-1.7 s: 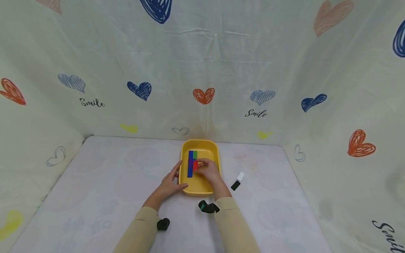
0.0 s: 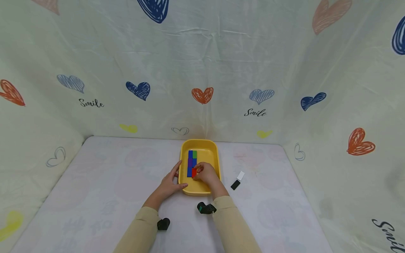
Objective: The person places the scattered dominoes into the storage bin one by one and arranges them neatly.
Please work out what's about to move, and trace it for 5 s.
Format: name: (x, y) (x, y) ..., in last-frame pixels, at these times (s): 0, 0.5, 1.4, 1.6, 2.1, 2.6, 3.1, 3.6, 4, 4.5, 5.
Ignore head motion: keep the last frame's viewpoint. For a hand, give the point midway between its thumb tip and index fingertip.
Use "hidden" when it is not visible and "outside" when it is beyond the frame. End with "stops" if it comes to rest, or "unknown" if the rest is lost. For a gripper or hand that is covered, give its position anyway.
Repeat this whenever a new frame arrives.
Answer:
right hand: (191, 175) (191, 175) (191, 175) (192, 172) (198, 172) (220, 174) (233, 185) (234, 187) (236, 188) stops

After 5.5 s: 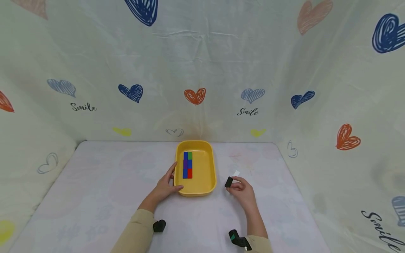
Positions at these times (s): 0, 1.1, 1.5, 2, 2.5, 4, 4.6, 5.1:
black domino: (228, 182) (196, 173) (190, 171) (186, 168) (184, 174) (184, 182) stops
right hand: (228, 185) (195, 176) (189, 173) (185, 170) (183, 176) (182, 183) stops

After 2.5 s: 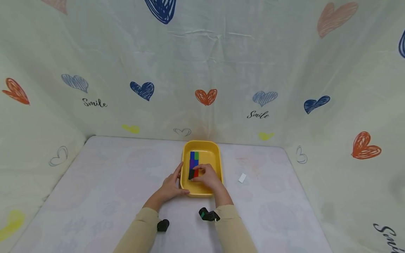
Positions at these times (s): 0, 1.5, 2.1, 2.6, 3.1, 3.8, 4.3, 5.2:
black domino: (191, 174) (190, 182) stops
right hand: (190, 176) (188, 184) (188, 185) (188, 185) (187, 185) (188, 181) (205, 170) (238, 181)

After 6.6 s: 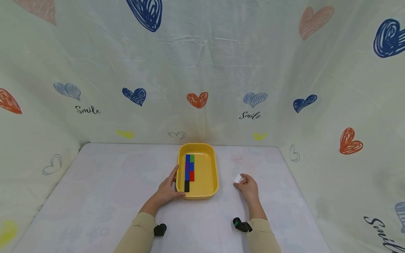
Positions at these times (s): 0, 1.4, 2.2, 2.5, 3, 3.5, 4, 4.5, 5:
white domino: (238, 179) (214, 175) (193, 175) (191, 178) (191, 184) stops
right hand: (237, 181) (212, 177) (192, 177) (190, 179) (189, 185) (189, 188) stops

